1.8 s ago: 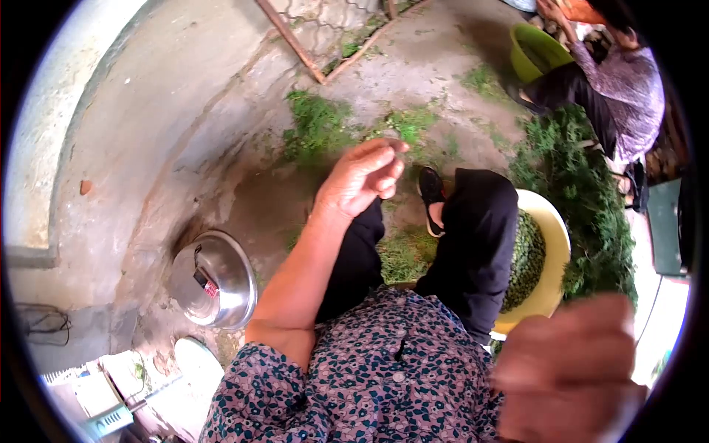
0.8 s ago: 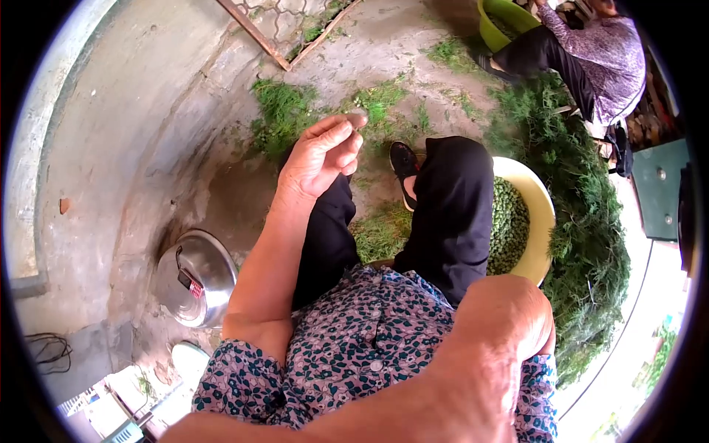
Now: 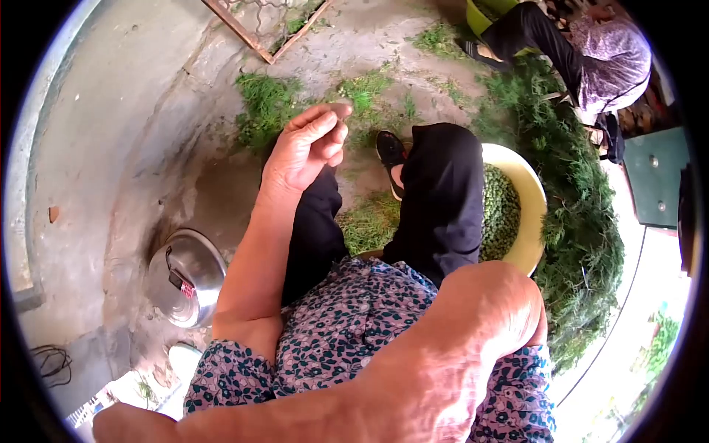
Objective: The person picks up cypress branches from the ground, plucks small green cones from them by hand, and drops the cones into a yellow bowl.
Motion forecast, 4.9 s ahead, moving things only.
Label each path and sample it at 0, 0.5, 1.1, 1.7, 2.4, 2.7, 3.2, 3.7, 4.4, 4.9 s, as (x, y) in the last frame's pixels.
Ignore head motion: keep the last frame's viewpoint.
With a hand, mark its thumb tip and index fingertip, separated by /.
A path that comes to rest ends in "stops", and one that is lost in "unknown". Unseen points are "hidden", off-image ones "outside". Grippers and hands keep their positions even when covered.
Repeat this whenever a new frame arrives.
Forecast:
small cypress sprig: (363, 91) (363, 91) (363, 91) (363, 91) (353, 90) (378, 107) (388, 98) stops
left hand: (330, 117)/(344, 110) (321, 117)/(336, 112) (292, 114)/(304, 105) (265, 91)/(272, 88) (314, 125)/(318, 130) (314, 130)/(318, 135) (313, 127)/(319, 131) (309, 123)/(317, 127) stops
right hand: outside (155, 353)/(150, 349) (308, 133)/(276, 140) (376, 64)/(370, 60) (369, 108)/(363, 104) (387, 107)/(385, 105) (390, 101)/(390, 98) (357, 113)/(358, 111) (364, 110)/(362, 106) (353, 106)/(341, 102)

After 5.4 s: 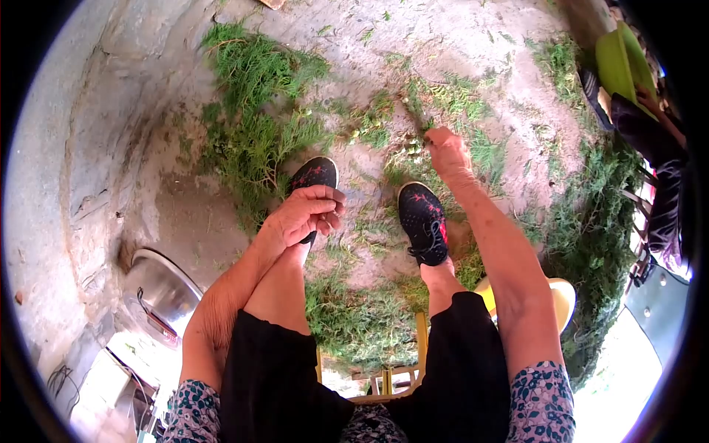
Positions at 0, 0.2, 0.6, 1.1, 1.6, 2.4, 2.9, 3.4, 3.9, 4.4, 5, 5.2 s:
left hand: (331, 200)/(340, 201) (331, 197)/(340, 200) (332, 197)/(341, 199) (330, 192)/(342, 197) (324, 183)/(337, 192) (325, 186)/(337, 194) (324, 184)/(336, 193) (315, 177)/(330, 185) (322, 181)/(336, 190) (318, 176)/(334, 185) (323, 182)/(336, 190) (322, 181)/(335, 190)
right hand: (429, 145)/(428, 136) (431, 144)/(434, 135) (427, 150)/(430, 140) (425, 133)/(427, 124) (382, 159)/(380, 152) (418, 130)/(413, 117) (401, 147)/(398, 137) (341, 191)/(339, 179) (396, 144)/(380, 137) (354, 188)/(351, 179) (412, 156)/(414, 136) (414, 156)/(417, 138)

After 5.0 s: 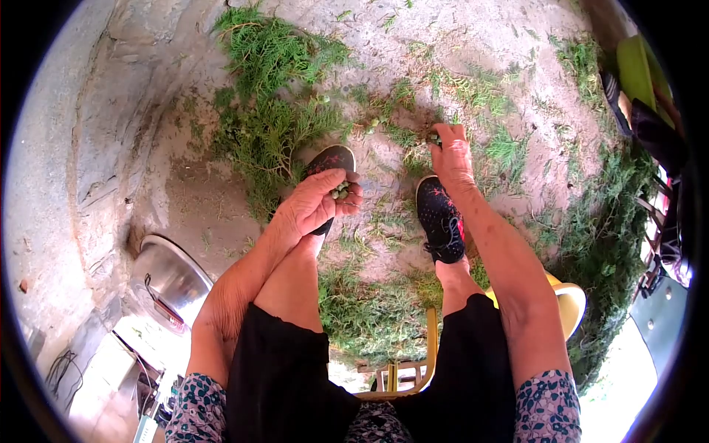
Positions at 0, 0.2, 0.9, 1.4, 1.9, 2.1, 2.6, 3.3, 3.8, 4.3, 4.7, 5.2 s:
handful of small green cones: (340, 190) (340, 190) (334, 193) (327, 195) (322, 193) (321, 192) (316, 192) (335, 178) (364, 182) (467, 219) (540, 324) hidden
left hand: (340, 171)/(354, 181) (339, 171)/(353, 180) (336, 167)/(346, 181) (330, 165)/(335, 183) (323, 166)/(331, 182) (319, 164)/(329, 178) (318, 165)/(327, 176) (324, 150)/(338, 163) (346, 169)/(366, 167) (341, 185)/(356, 189) (344, 194)/(353, 196) (303, 182)/(314, 181)
right hand: (433, 148)/(435, 128) (435, 148)/(438, 130) (420, 143)/(422, 132) (412, 141)/(407, 132) (386, 135)/(371, 127) (388, 130)/(383, 117) (375, 145)/(361, 133) (348, 151)/(327, 163) (370, 139)/(352, 157) (467, 194)/(455, 211) (546, 319)/(540, 315) (533, 312)/(534, 302)

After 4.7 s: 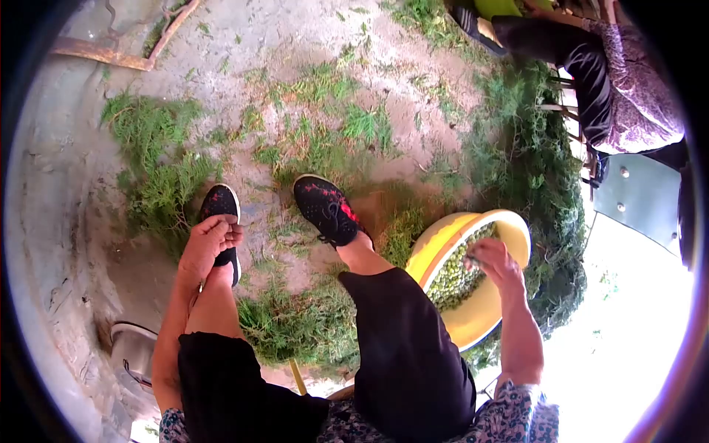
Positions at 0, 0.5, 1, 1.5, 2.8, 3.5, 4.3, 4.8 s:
yellow bowl of cones: (465, 278) (465, 278) (465, 278) (465, 278) (465, 278) (469, 287) (479, 282) (467, 266)
cypress branch with cones: (164, 190) (164, 190) (164, 190) (163, 208) outside (299, 402) (291, 396) (305, 388)
left hand: (226, 222)/(236, 222) (191, 225)/(200, 221) (165, 223)/(167, 224) (181, 232)/(183, 238) unknown
right hand: (474, 254)/(468, 252) (460, 254)/(458, 245) unknown

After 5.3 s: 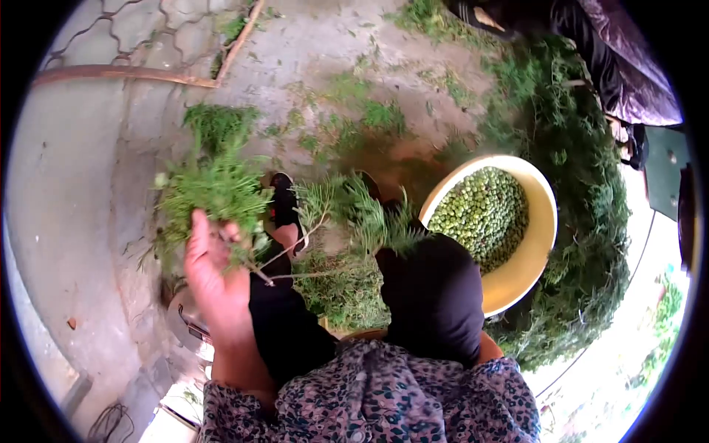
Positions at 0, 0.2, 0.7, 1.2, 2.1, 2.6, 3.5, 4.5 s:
yellow bowl of cones: (489, 233) (493, 228) (497, 234) (481, 277) stops
cypress branch with cones: (249, 210) (238, 222) (221, 324) (280, 399) (287, 346) (269, 343) (304, 373) (304, 365)
left hand: (196, 214)/(211, 209) (203, 226)/(215, 227) (196, 325)/(212, 303) (249, 402)/(261, 389) (253, 344)/(263, 339) (260, 338)/(268, 322) (313, 378)/(322, 360) (306, 370)/(313, 348)
right hand: (424, 276)/(428, 273) (426, 277)/(430, 276) (448, 263)/(446, 267) outside unknown

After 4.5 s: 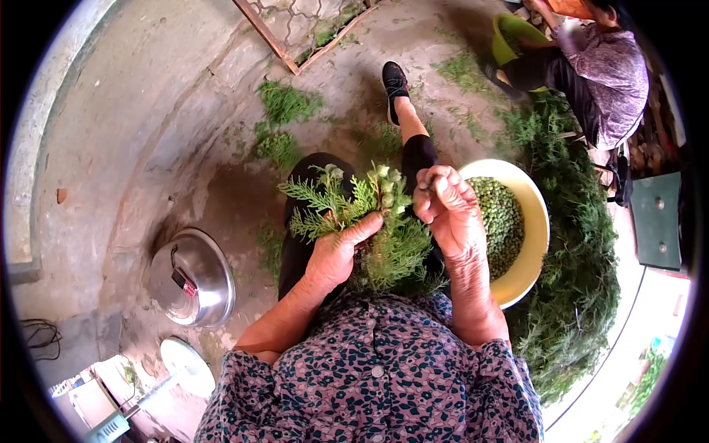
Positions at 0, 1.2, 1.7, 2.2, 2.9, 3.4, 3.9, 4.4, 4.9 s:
cypress branch with cones: (366, 219) (352, 221) (354, 224) (356, 225) (349, 223) (348, 222) (337, 219) (343, 220) (335, 207)
left hand: (373, 214)/(379, 203) (349, 215)/(363, 219) (358, 213)/(371, 222) (356, 218)/(377, 220) (351, 213)/(369, 219) (361, 211)/(373, 205) (337, 207)/(353, 199) (346, 202)/(357, 197) (346, 221)/(350, 212)
right hand: (442, 177)/(433, 176) (422, 192)/(413, 185) (398, 195)/(397, 191) (411, 191)/(397, 192) (392, 199)/(389, 191) (395, 193)/(402, 188) (468, 183)/(468, 178) (467, 193)/(468, 183) (354, 227)/(347, 217)

